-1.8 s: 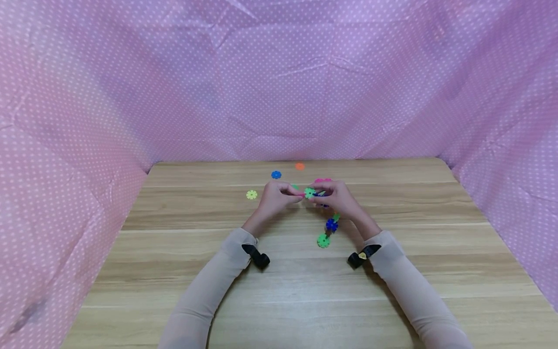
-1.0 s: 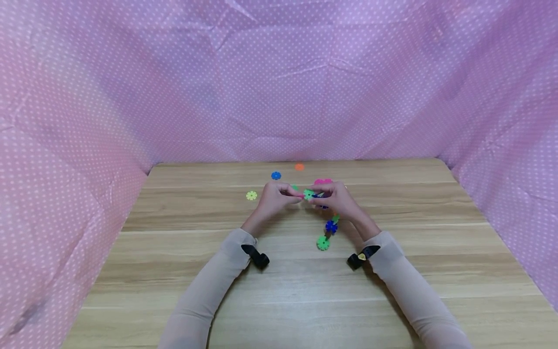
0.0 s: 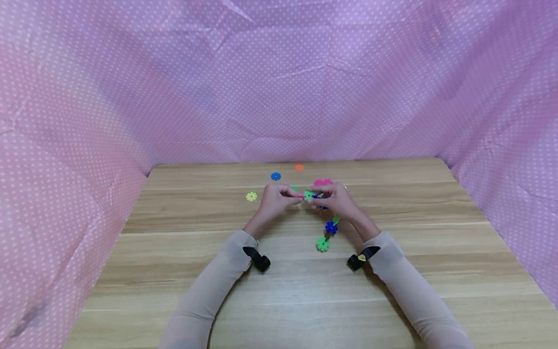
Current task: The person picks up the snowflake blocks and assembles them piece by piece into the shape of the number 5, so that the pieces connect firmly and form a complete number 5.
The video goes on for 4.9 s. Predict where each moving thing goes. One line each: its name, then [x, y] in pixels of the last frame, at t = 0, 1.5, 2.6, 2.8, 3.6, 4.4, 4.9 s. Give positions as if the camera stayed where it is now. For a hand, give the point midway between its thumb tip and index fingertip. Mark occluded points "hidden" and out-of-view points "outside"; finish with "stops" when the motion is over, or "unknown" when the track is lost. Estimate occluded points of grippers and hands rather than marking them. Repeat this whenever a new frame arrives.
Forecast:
pink snowflake block: [300, 198] [301, 195] [302, 197] [304, 197] [310, 195] stops
left hand: [300, 199] [301, 197] [303, 197] [299, 192] [293, 187] [293, 190] [291, 192]

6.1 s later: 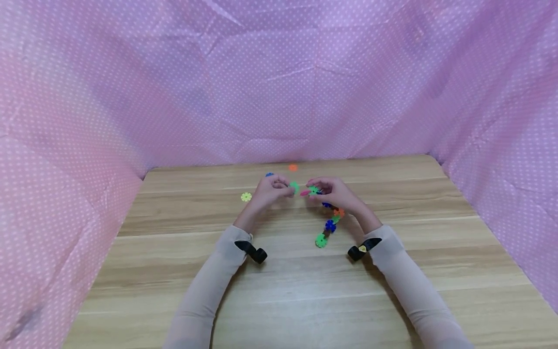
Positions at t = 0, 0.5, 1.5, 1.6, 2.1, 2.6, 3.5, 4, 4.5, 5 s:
green snowflake block: [295, 188] [296, 191] [298, 194] stops

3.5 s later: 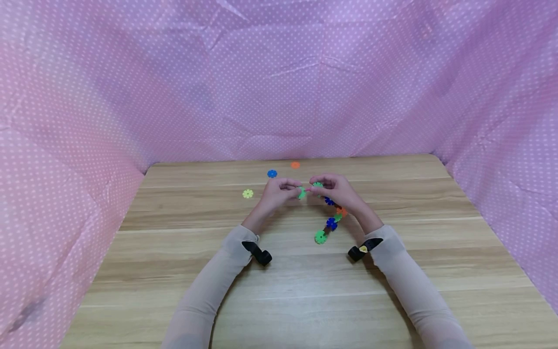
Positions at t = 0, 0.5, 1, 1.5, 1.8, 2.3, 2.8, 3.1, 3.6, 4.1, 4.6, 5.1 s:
left hand: [300, 189] [301, 190] [303, 192] [302, 191] [304, 190] [303, 189] [300, 186] [299, 184] [279, 176] [274, 177] [265, 175] [271, 176]

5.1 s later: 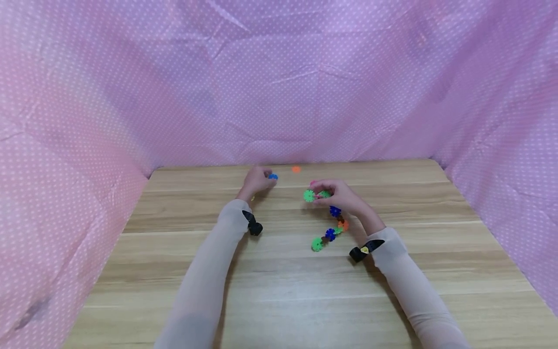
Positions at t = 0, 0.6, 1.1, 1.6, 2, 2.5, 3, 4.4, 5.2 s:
blue snowflake block: [274, 176] [273, 179] [273, 181] [273, 182] [272, 182] [274, 179] [295, 184] [301, 190] [300, 191]
left hand: [272, 180] [272, 180] [272, 183] [272, 184] [272, 185] [275, 182] [296, 187] [301, 192] [302, 193]

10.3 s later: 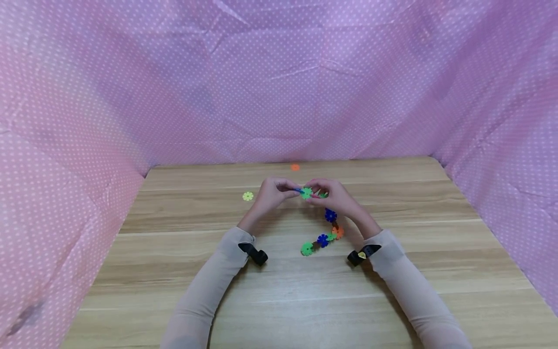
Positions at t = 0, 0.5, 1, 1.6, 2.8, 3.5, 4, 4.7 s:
yellow snowflake block: [248, 196] [248, 196] [248, 196] [248, 195] [249, 195] [256, 191] [280, 184] [293, 181]
left hand: [299, 192] [289, 186] [261, 182] [243, 197] [245, 197] [253, 192] [277, 182] [290, 178]

